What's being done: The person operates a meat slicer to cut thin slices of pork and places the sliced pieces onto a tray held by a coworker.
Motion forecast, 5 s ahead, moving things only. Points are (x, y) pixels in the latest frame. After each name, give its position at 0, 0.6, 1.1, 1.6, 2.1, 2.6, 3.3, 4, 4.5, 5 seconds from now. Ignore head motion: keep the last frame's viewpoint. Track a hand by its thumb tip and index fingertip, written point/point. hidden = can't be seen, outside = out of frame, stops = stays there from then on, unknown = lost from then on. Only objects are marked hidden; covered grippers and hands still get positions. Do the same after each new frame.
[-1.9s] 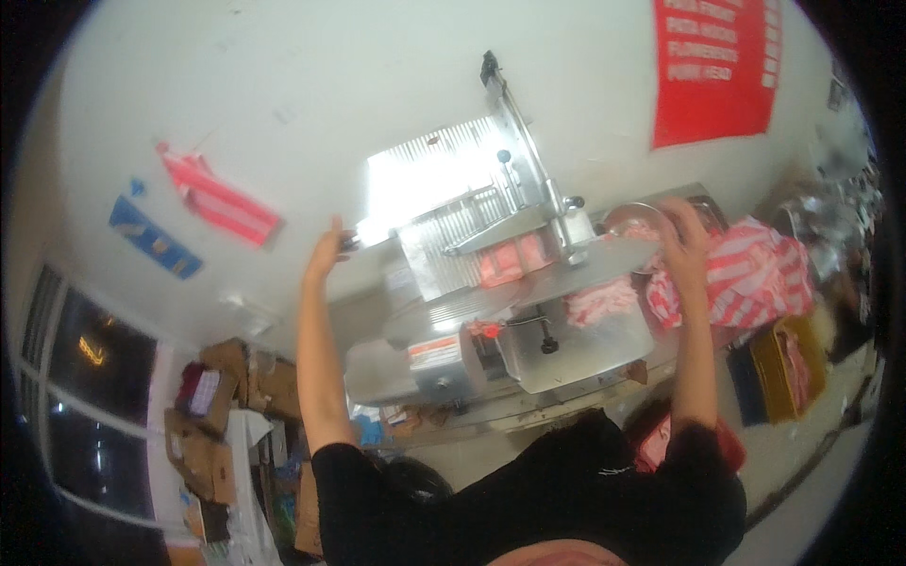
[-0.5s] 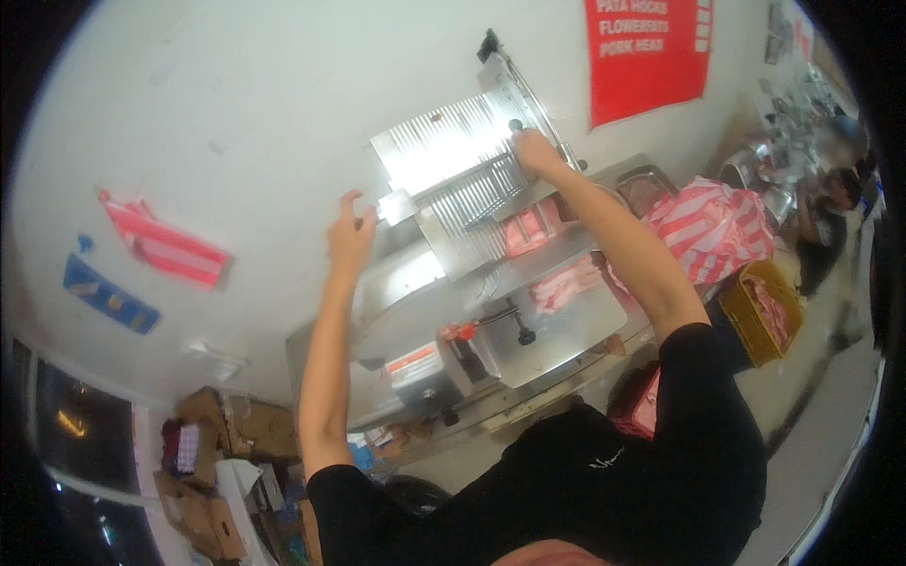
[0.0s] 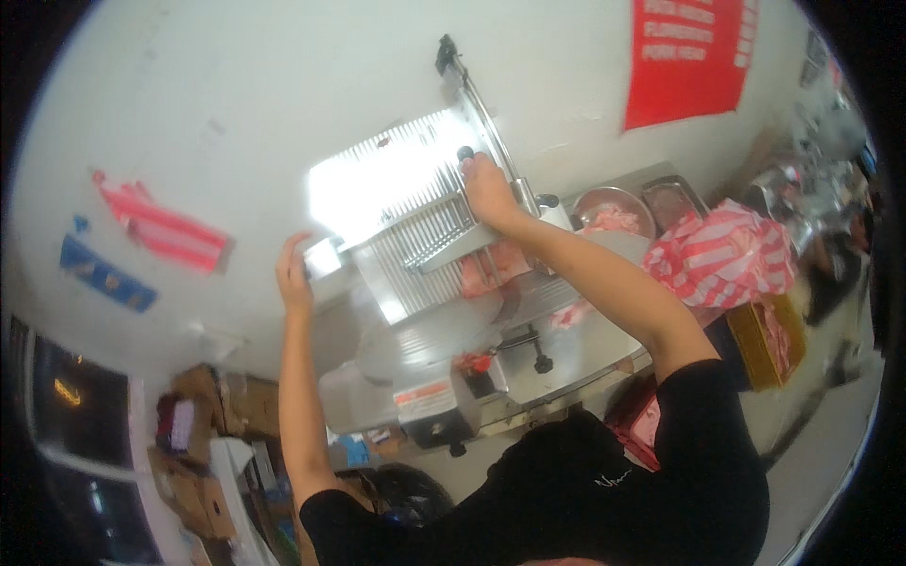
ribbed metal slicer carriage: (403, 212) (435, 201) (460, 197) (368, 231) (494, 178) (377, 221) (493, 176) (366, 226) (484, 183) (407, 217)
block of raw pork: (493, 267) (515, 256) (538, 247) (442, 274) (579, 228) (462, 268) (581, 230) (449, 276) (574, 235) (491, 260)
left hand: (299, 256)/(309, 234) (319, 232)/(328, 219) (336, 227)/(346, 206) (251, 263)/(264, 257) (388, 190)/(394, 183) (269, 255)/(278, 249) (384, 197)/(388, 191) (264, 266)/(272, 258) (380, 193)/(387, 197) (293, 245)/(300, 237)
right hand: (469, 161)/(473, 169) (488, 171)/(498, 156) (678, 306)/(680, 295) (535, 350)/(528, 340) (491, 315)/(487, 302) (506, 313)/(504, 302) (588, 286)/(588, 273) (523, 317)/(517, 314) (558, 307)/(562, 280) (515, 372)/(506, 359)

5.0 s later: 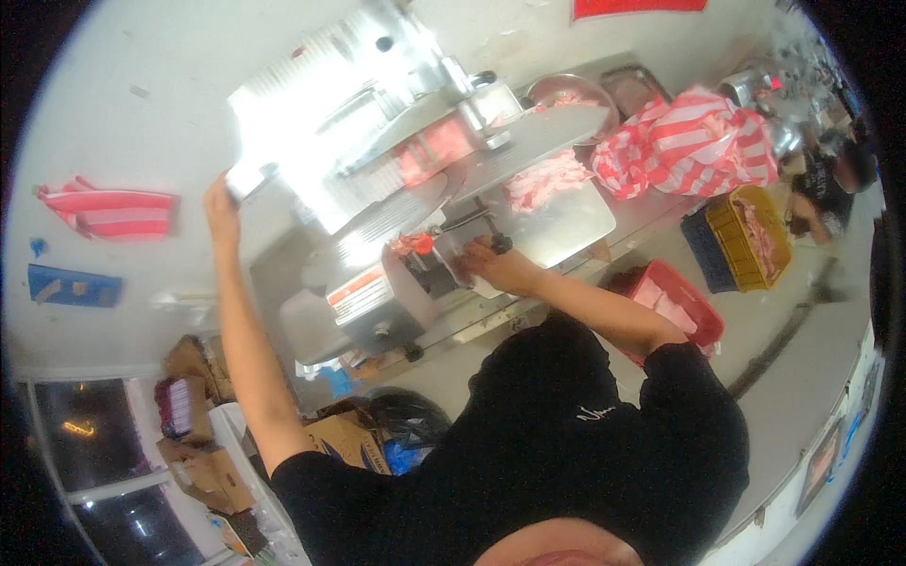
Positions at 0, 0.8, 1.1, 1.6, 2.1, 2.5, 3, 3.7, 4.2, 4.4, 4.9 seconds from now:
ribbed metal slicer carriage: (340, 125) (443, 64) (373, 93) (301, 138) (432, 66) (339, 120) (309, 139) (342, 115) (303, 137) (389, 89) (353, 109)
block of raw pork: (433, 150) (539, 106) (474, 128) (396, 170) (529, 109) (436, 152) (403, 171) (447, 147) (397, 176) (490, 130) (456, 144)
thin pork slice: hidden hidden hidden hidden hidden hidden hidden hidden (499, 206) (542, 192) (530, 191)
left hand: (226, 182)/(232, 172) (321, 97)/(322, 85) (253, 152)/(259, 142) (205, 207)/(203, 190) (321, 95)/(324, 89) (237, 187)/(232, 167) (213, 210)/(207, 194) (230, 178)/(234, 166) (212, 208)/(210, 195) (267, 145)/(267, 133) (240, 166)/(248, 155)
right hand: (479, 269)/(467, 256) (637, 143)/(639, 128) (510, 220)/(503, 203) (460, 215)/(459, 194) (588, 166)/(593, 154) (473, 213)/(470, 200) (496, 236)/(487, 225) (514, 197)/(511, 177) (496, 224)/(485, 209) (548, 207)/(541, 187) (522, 190)/(528, 171)

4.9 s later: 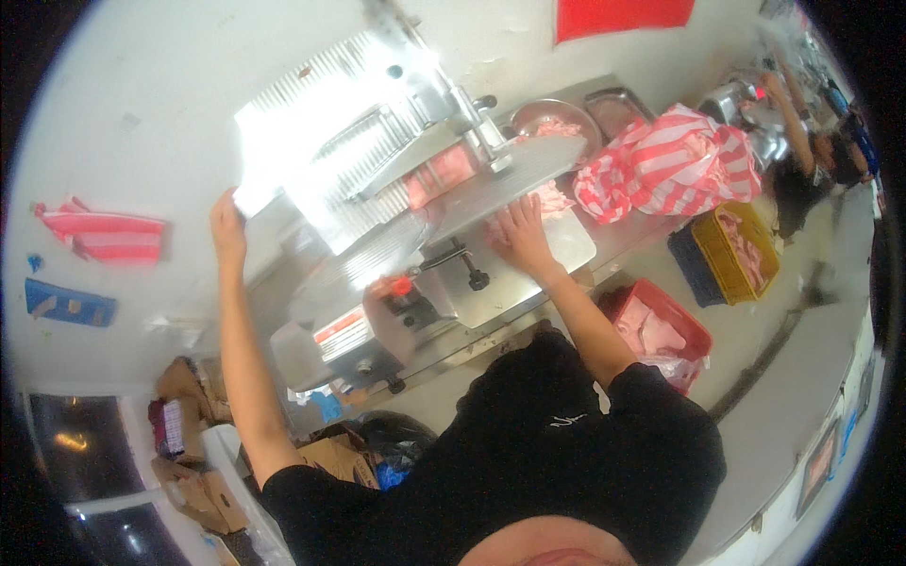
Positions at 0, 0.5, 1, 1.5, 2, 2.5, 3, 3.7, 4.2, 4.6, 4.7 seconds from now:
ribbed metal slicer carriage: (340, 141) (284, 186) (389, 100) (311, 141) (397, 94) (369, 112) (310, 149) (386, 109) (310, 153) (431, 81) (438, 75)
block of raw pork: (440, 175) (360, 218) (489, 144) (415, 186) (489, 143) (469, 156) (406, 189) (484, 151) (409, 188) (526, 131) (535, 129)
thin pork slice: hidden hidden hidden hidden hidden (555, 221) (532, 204) hidden hidden hidden hidden
left hand: (232, 198)/(239, 187) (196, 244)/(201, 229) (283, 144)/(291, 130) (201, 207)/(211, 196) (274, 142)/(284, 133) (250, 165)/(263, 156) (212, 209)/(217, 199) (268, 151)/(280, 145) (208, 211)/(215, 204) (320, 114)/(329, 107) (327, 110)/(335, 102)
right hand: (505, 220)/(510, 201) (468, 253)/(464, 245) (533, 205)/(539, 178) (517, 241)/(515, 231) (467, 224)/(463, 216) (564, 215)/(556, 208) (533, 211)/(522, 194) (504, 224)/(501, 218) (522, 189)/(527, 171) (474, 230)/(466, 218) (473, 227)/(468, 218)

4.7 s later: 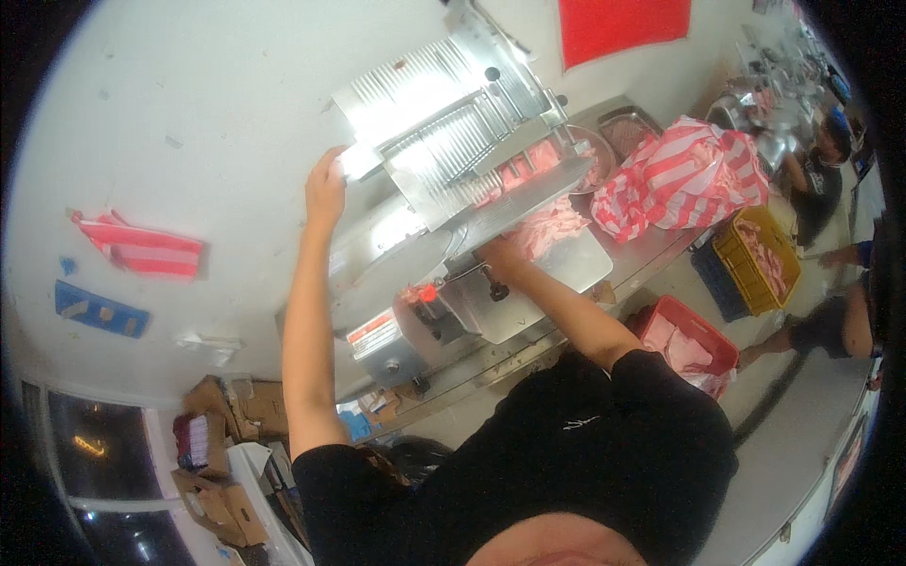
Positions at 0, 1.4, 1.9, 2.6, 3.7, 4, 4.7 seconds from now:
ribbed metal slicer carriage: (432, 125) (411, 143) (324, 208) (427, 135) (431, 134) (392, 159) (340, 185)
block of raw pork: (528, 166) (506, 179) (420, 238) (530, 167) (534, 166) (500, 188) (448, 219)
left hand: (332, 166)/(341, 157) (307, 187)/(315, 170) (239, 265)/(235, 254) (325, 178)/(333, 167) (330, 177)/(339, 162) (289, 207)/(295, 188) (250, 240)/(260, 225)
right hand: (483, 266)/(478, 257) (482, 269)/(470, 256) (600, 229)/(599, 220) (494, 275)/(487, 258) (526, 230)/(524, 211) (577, 247)/(578, 230) (566, 263)/(567, 255)

